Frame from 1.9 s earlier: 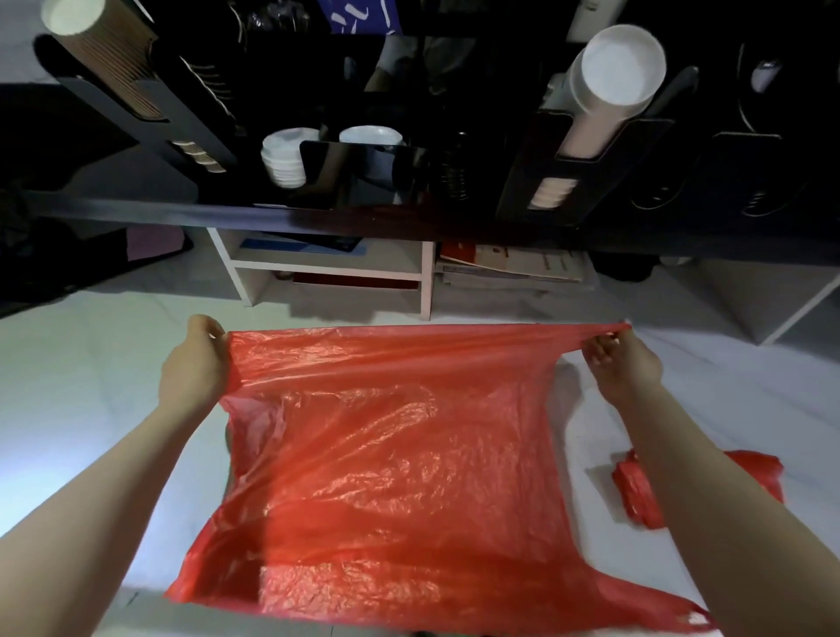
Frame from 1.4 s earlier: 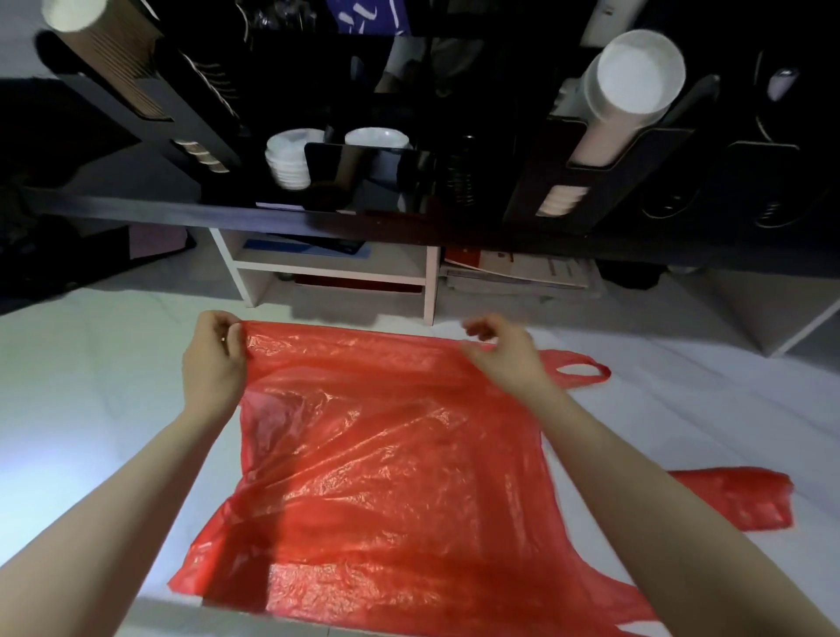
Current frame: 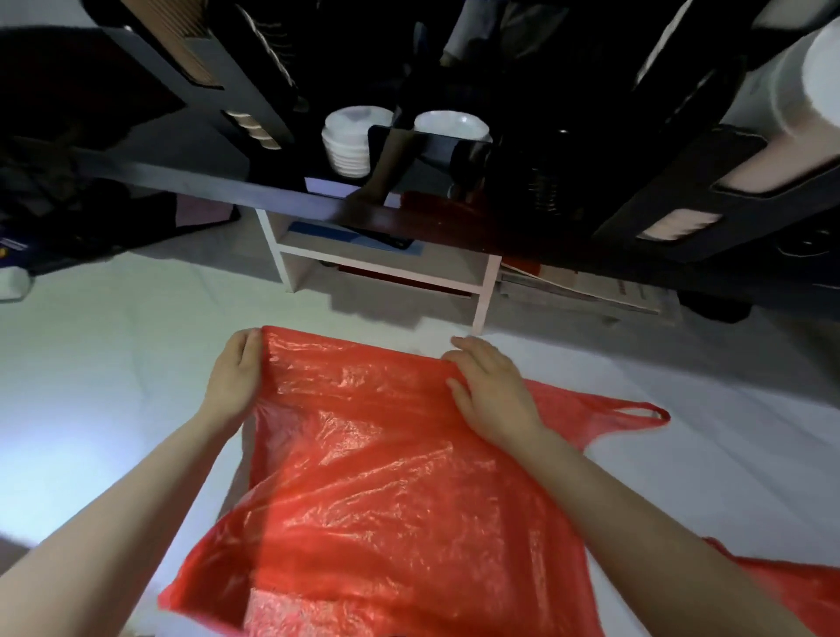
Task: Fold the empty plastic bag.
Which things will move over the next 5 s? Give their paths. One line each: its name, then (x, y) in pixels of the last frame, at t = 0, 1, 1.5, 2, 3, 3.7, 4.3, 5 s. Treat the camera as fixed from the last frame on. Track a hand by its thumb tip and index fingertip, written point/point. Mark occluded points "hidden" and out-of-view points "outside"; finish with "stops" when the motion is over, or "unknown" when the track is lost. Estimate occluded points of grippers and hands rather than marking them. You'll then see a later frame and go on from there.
red plastic bag: (413, 499) (388, 484) (382, 482) (385, 502) (343, 518) (358, 520) (355, 529) (336, 495)
left hand: (255, 331)/(269, 338) (141, 540)/(144, 544) (146, 533)/(134, 547) (143, 532)/(137, 548) (156, 533)/(141, 546) outside/(235, 537) outside/(219, 537) (160, 518)/(152, 517)
right hand: (451, 378)/(444, 353) (286, 380)/(276, 347) (280, 381)/(278, 340) (319, 466)/(321, 406) outside/(364, 609) outside/(492, 623) outside outside

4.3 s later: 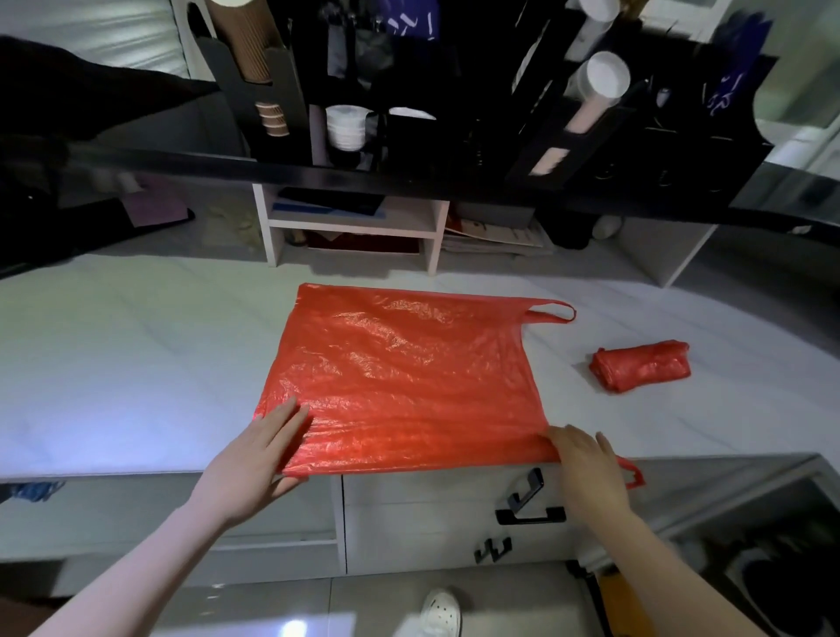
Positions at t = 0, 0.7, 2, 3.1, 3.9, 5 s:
red plastic bag: (409, 377) (390, 360) (416, 349) (441, 360) (445, 352) (445, 359)
left hand: (313, 470)/(304, 417) (261, 404)/(257, 401) (329, 403)/(308, 393) (315, 373)/(312, 395) (325, 357)/(323, 336) (375, 349)/(353, 323)
right hand: (574, 461)/(546, 427) (557, 396)/(627, 358) (506, 346)/(512, 348) (541, 355)/(545, 359) (543, 357)/(551, 368) (561, 368)/(567, 374)

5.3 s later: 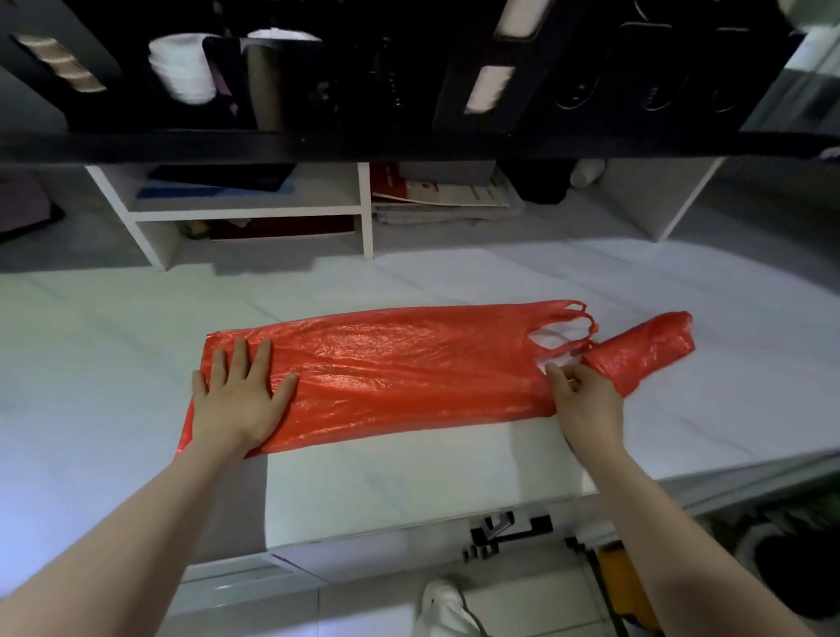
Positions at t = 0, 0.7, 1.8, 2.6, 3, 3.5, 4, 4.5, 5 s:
red plastic bag: (387, 374) (383, 372) (367, 380) (374, 374) (402, 363) (445, 380) (497, 396) (535, 391) (510, 396)
left hand: (290, 370)/(262, 337) (289, 373)/(261, 337) (296, 376)/(267, 337) (301, 372)/(264, 337) (290, 377)/(279, 360) (319, 430)/(329, 412) (372, 481)/(381, 468) (519, 480)/(467, 419) (513, 476)/(475, 434)
right hand: (554, 363)/(551, 388) (571, 297)/(567, 291) (384, 349)/(394, 313) (408, 376)/(423, 330) (451, 366)/(456, 319) (436, 427)/(457, 386) (514, 433)/(515, 389) (575, 462)/(566, 416) (598, 495)/(557, 446)

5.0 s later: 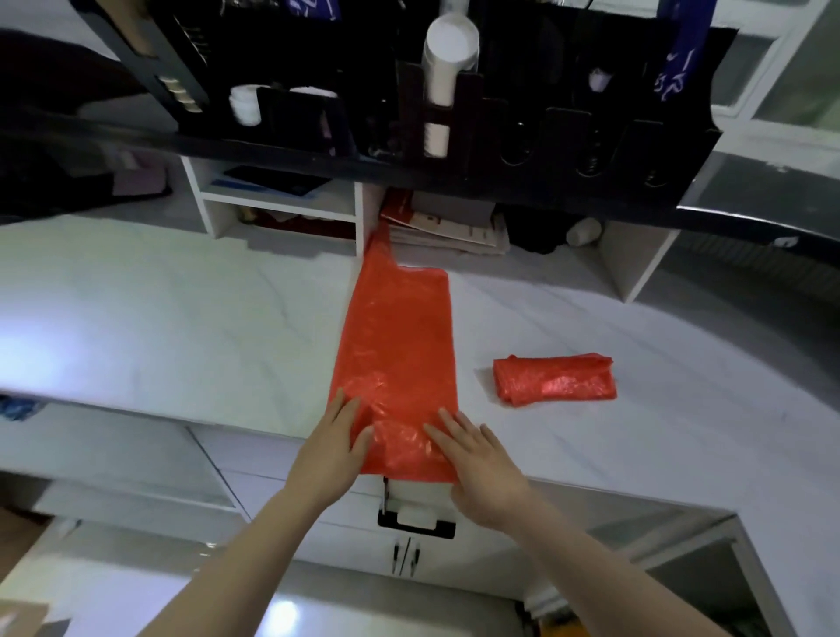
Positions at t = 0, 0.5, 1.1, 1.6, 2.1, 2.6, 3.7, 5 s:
left hand: (374, 421)/(362, 386) (345, 462)/(361, 415) (340, 410)/(335, 421) (340, 412)/(330, 416) (364, 458)/(376, 420) (355, 474)/(362, 417) (356, 407)/(341, 382) (342, 428)/(353, 418)
right hand: (455, 472)/(427, 417) (453, 456)/(436, 420) (454, 414)/(457, 423) (448, 406)/(461, 400) (453, 427)/(446, 397) (420, 461)/(421, 397) (453, 412)/(459, 404) (444, 431)/(445, 432)

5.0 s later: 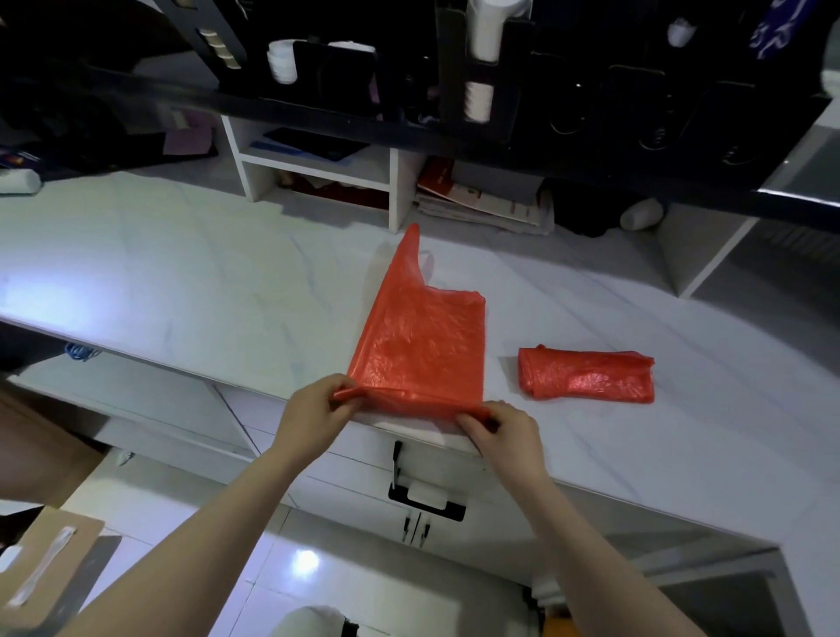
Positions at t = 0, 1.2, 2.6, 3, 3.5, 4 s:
red plastic bag: (420, 348) (405, 354) (401, 379) (401, 376) (406, 396) (408, 397)
left hand: (355, 402)/(366, 393) (380, 417)/(382, 388) (334, 426)/(345, 399) (345, 377)/(331, 363) (363, 405)/(353, 376) (356, 388)/(334, 409)
right hand: (457, 417)/(458, 418) (426, 448)/(439, 387) (454, 433)/(456, 415) (466, 407)/(482, 388) (448, 445)/(458, 411) (472, 398)/(487, 402)

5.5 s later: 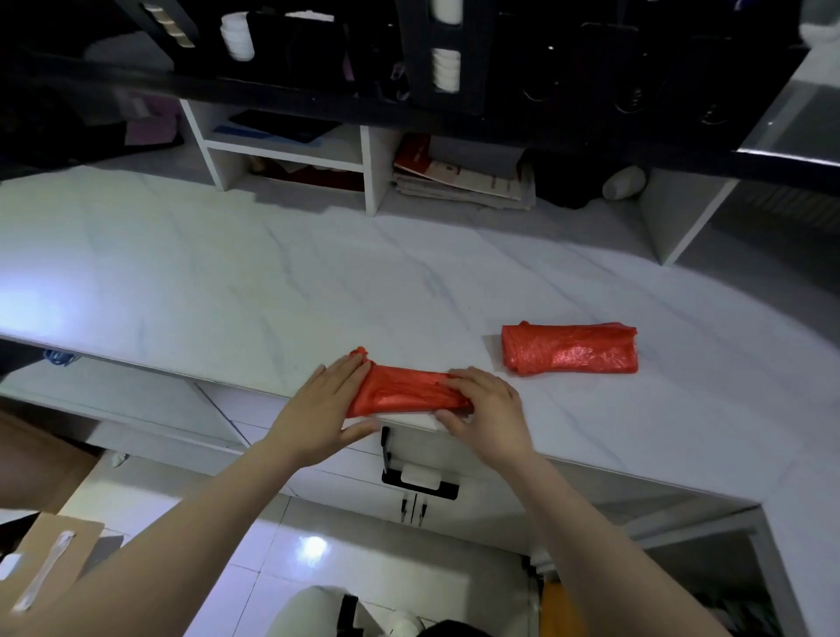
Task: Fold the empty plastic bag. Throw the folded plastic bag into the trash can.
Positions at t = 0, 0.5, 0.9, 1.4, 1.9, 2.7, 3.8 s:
red plastic bag: (407, 390) (413, 356) (423, 310) (503, 316) outside hidden hidden
folded red plastic bag: (570, 348) (577, 347) (574, 365) (591, 481) outside hidden hidden
left hand: (379, 418)/(366, 360) (367, 375)/(362, 374) (391, 341)/(388, 350) (474, 344)/(474, 336) outside unknown
right hand: (434, 408)/(441, 375) (494, 368)/(501, 329) (504, 409)/(529, 343) (554, 491)/(550, 441) outside unknown

